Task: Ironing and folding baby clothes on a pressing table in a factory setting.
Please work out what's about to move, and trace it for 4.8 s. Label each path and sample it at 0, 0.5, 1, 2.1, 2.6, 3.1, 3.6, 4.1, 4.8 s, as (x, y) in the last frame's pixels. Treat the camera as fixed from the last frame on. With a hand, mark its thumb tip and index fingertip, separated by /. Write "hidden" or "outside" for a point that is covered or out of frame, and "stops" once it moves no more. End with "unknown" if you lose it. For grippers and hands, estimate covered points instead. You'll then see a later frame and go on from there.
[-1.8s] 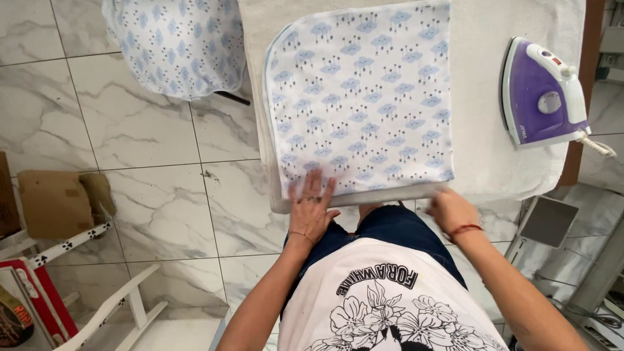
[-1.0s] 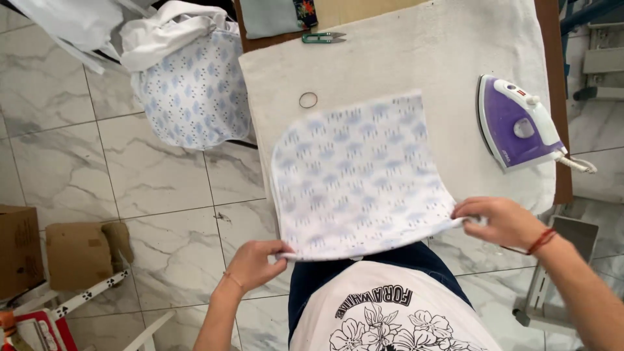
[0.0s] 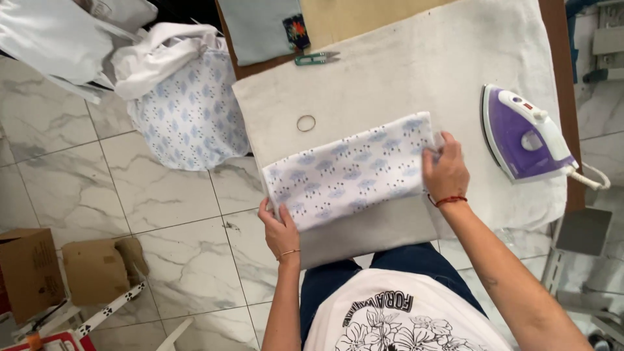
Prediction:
white baby blanket with blue cloud print: (351, 171) (355, 172) (353, 172) (353, 170) (356, 171) (355, 172) (377, 166) (388, 168) (390, 164)
left hand: (283, 207)/(266, 200) (288, 213)/(272, 207) (332, 171)/(326, 148) (295, 212)/(274, 196) (286, 228)/(286, 232) (296, 223)/(283, 226) (378, 219)/(361, 220) (450, 224)/(444, 209) (363, 180)/(358, 144)
right hand: (426, 151)/(443, 133) (342, 185)/(345, 152) (333, 174)/(329, 151) (416, 167)/(437, 140) (450, 177)/(457, 177) (350, 193)/(358, 162) (407, 161)/(362, 161) (376, 187)/(376, 161) (368, 185)/(353, 158)

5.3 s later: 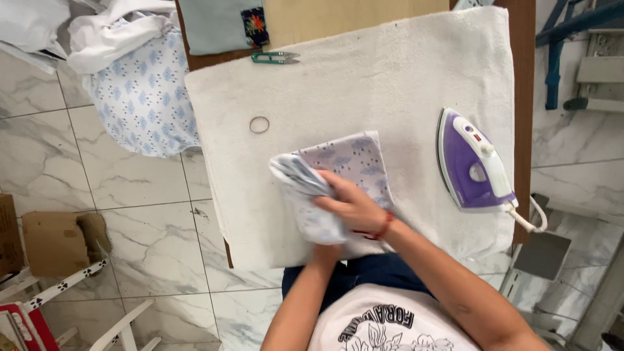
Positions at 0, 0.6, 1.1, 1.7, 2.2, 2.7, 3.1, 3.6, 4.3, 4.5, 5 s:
white baby blanket with blue cloud print: (333, 182) (340, 180) (333, 178) (336, 181) (336, 181) (336, 181) (336, 181) (340, 182) (343, 180) (343, 175) (204, 1)
purple and white iron: (476, 164) (476, 164) (476, 164) (464, 158) (364, 197) (373, 188) (372, 177) (471, 186) (463, 183) stops
left hand: (303, 203)/(299, 189) (329, 187)/(327, 170) (334, 177)/(320, 145) (337, 246)/(345, 232) (273, 226)/(273, 231) (257, 236)/(254, 243) (254, 237)/(252, 244) (318, 234)/(307, 229) (320, 222)/(306, 222) (316, 216)/(317, 214) (136, 111)/(135, 97)
right hand: (325, 194)/(316, 172) (366, 177)/(379, 145) (328, 182)/(333, 150) (459, 173)/(491, 159) (350, 217)/(345, 189) (346, 212)/(343, 185) (342, 202)/(345, 175) (453, 194)/(472, 179) (353, 195)/(370, 188) (364, 182)/(365, 166) (215, 29)/outside

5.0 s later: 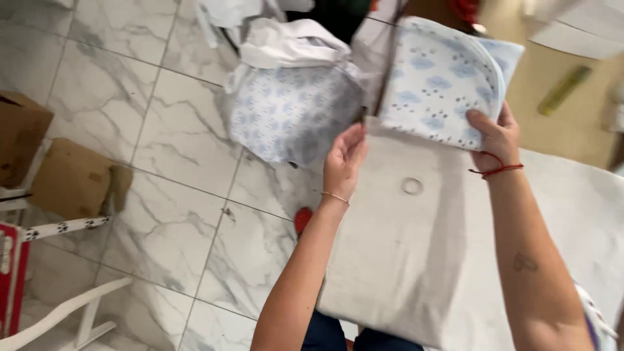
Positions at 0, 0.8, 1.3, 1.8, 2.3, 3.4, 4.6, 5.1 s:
white baby blanket with blue cloud print: (447, 86) (424, 94) stops
white baby blanket with blue cloud print: (294, 115) (294, 113) (281, 96) outside outside (459, 283) (469, 276) (458, 273)
purple and white iron: (559, 321) (559, 321) (559, 321) (559, 321) (559, 321) (559, 321) (488, 296) (475, 318)
left hand: (363, 146)/(358, 132) (233, 128)/(236, 138) (244, 112)/(242, 123) outside outside (381, 218)/(373, 215) (436, 217)/(405, 207) (405, 206)/(389, 197)
right hand: (472, 119)/(484, 96) (345, 211)/(348, 196) (354, 230)/(354, 213) (464, 319)/(474, 300) outside (555, 333)/(553, 323) (521, 312)/(538, 296) (482, 338)/(476, 309)

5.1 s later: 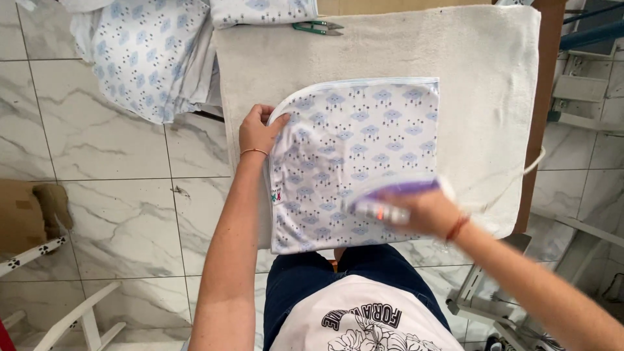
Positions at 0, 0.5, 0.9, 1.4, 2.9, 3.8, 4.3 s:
purple and white iron: (398, 202) (358, 123) (347, 211) (337, 178) (345, 241) (437, 160) (507, 164)
left hand: (290, 117)/(274, 113) (271, 132)/(262, 131) (273, 130)/(266, 128) (271, 203)/(263, 205) (268, 245)/(267, 245) (335, 152)/(321, 125) (292, 127)/(270, 118)
right hand: (381, 217)/(370, 193) (348, 135)/(355, 109) (334, 236)/(321, 217) (313, 195)/(305, 174) (337, 265)/(331, 241) (435, 150)/(453, 137) (500, 156)/(543, 134)

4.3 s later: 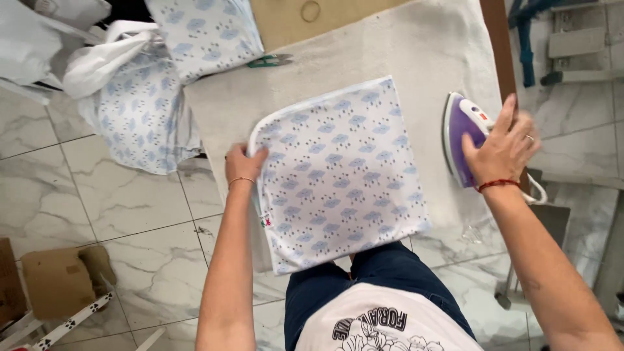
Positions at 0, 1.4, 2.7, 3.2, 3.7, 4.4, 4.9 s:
purple and white iron: (475, 139) (484, 152) (338, 221) (315, 217) (299, 133) (451, 151) (490, 145)
left hand: (269, 151)/(250, 148) (284, 260)/(294, 253) (283, 236)/(281, 242) (285, 243)/(283, 244) (279, 248)/(281, 246) (301, 234)/(291, 235) (293, 235)/(293, 245)
right hand: (466, 134)/(497, 103) (448, 217)/(433, 224) (330, 236)/(316, 219) (302, 234)/(288, 213) (290, 139)/(291, 113) (440, 145)/(463, 128) (416, 210)/(436, 215)

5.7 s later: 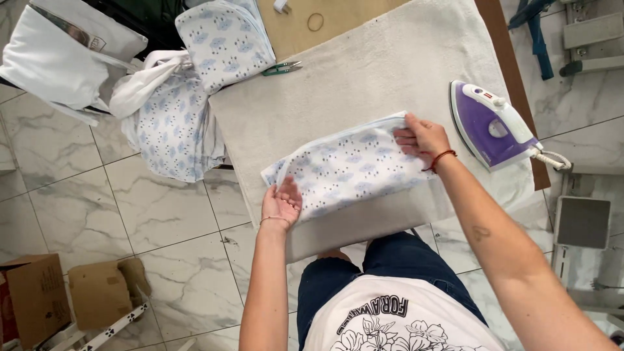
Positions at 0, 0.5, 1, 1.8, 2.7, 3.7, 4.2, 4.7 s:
white baby blanket with blue cloud print: (349, 164) (344, 166) (339, 170) (349, 167) (331, 185) (320, 169) (322, 177) (329, 179)
left hand: (277, 185)/(284, 182) (287, 206)/(277, 211) (286, 216)/(279, 221) (300, 217)/(290, 223) (341, 271)/(324, 263) (300, 190)/(300, 195) (302, 188)/(294, 189) (303, 182)/(297, 186)
right hand: (409, 113)/(404, 123) (402, 116)/(404, 120) (387, 130)/(400, 110) (362, 186)/(365, 156) (381, 214)/(370, 211) (351, 160)/(361, 159) (343, 167)/(358, 158) (351, 166)/(369, 168)

